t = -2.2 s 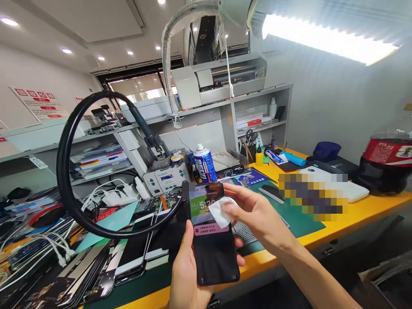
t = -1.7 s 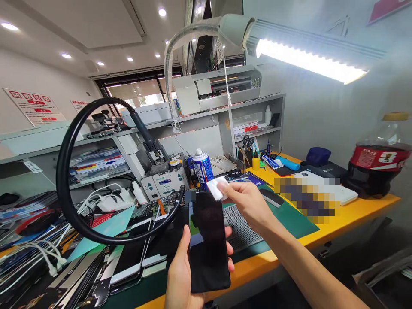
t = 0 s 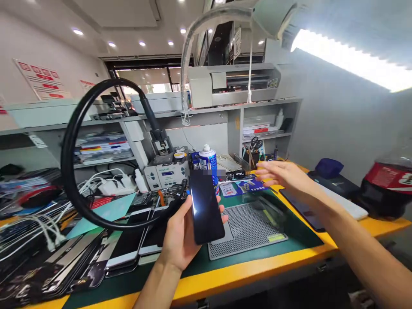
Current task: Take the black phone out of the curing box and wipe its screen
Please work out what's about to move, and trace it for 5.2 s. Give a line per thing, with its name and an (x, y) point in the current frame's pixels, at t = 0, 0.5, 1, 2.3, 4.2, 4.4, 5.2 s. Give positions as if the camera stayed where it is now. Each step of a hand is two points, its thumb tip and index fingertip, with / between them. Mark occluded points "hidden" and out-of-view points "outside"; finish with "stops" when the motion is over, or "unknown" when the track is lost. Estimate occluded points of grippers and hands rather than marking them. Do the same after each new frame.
black smartphone: (206, 207) (195, 209) (197, 213) hidden hidden hidden hidden
tinted screen protector film: (271, 202) (271, 202) (271, 202) (271, 202) outside outside hidden
left hand: (193, 197)/(209, 193) (179, 203)/(204, 195) (179, 207)/(203, 197) unknown
right hand: (260, 164)/(254, 168) (218, 227)/(210, 212) (219, 238)/(216, 220) (265, 220)/(274, 214) outside outside outside/(6, 289)

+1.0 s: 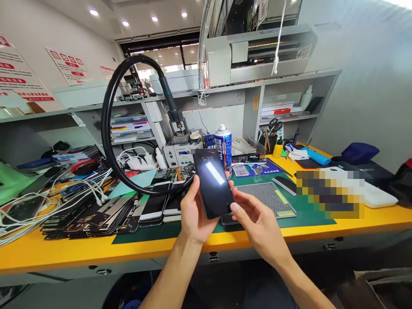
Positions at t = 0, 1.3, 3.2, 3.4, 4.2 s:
black smartphone: (214, 183) hidden hidden hidden outside
tinted screen protector film: (285, 185) (285, 185) outside outside hidden
right hand: (234, 204)/(230, 191) (278, 198)/(287, 195) (108, 291)/(122, 279) outside (78, 229)/(80, 221)

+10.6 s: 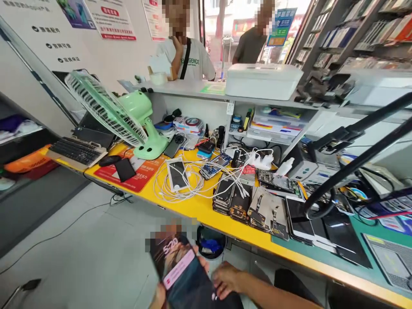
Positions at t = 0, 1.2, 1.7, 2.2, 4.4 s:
black smartphone: hidden (258, 180) (276, 188) (299, 199) hidden
right hand: (208, 273)/(213, 271) (293, 203)/(244, 194) unknown

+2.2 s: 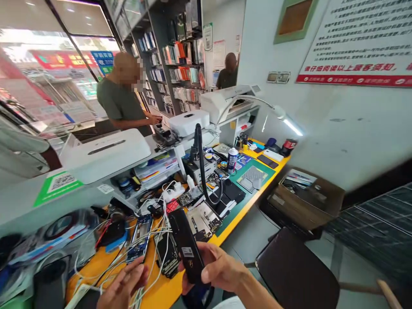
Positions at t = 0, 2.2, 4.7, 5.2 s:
blue banknote: hidden hidden (143, 73) (125, 142)

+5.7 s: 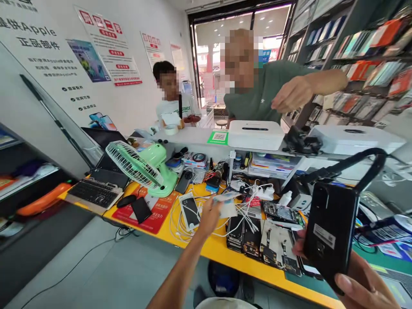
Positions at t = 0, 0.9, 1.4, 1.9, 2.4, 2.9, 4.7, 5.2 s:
black smartphone: hidden hidden (325, 174) (375, 194) outside hidden hidden hidden
blue banknote: (225, 197) hidden hidden hidden (166, 215) stops
clear phone case: (367, 202) (367, 202) (367, 202) (367, 202) (367, 202) (367, 202) (367, 202) outside

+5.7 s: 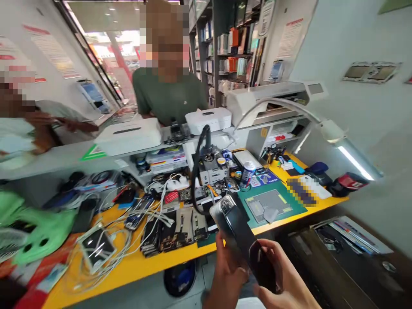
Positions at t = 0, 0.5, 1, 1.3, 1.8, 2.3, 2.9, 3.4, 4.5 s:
black smartphone: (248, 242) (171, 263) (150, 237) (137, 240) (109, 248) (107, 245) (92, 245) (95, 248) (80, 228)
clear phone case: (227, 228) (162, 262) (145, 237) (131, 239) (103, 248) (100, 246) (89, 245) (92, 248) (80, 228)
left hand: (248, 269)/(230, 227) (124, 250)/(152, 225) (129, 235)/(122, 216) (119, 237)/(116, 217) (89, 241)/(95, 222) (87, 235)/(99, 218) (82, 232)/(89, 217) (87, 232)/(93, 217) (63, 223)/(60, 211)
right hand: (259, 285)/(255, 245) (185, 286)/(188, 247) (167, 252)/(166, 224) (151, 256)/(153, 226) (124, 267)/(124, 235) (118, 265)/(125, 227) (116, 242)/(102, 261) (120, 243)/(107, 263) (95, 240)/(94, 257)

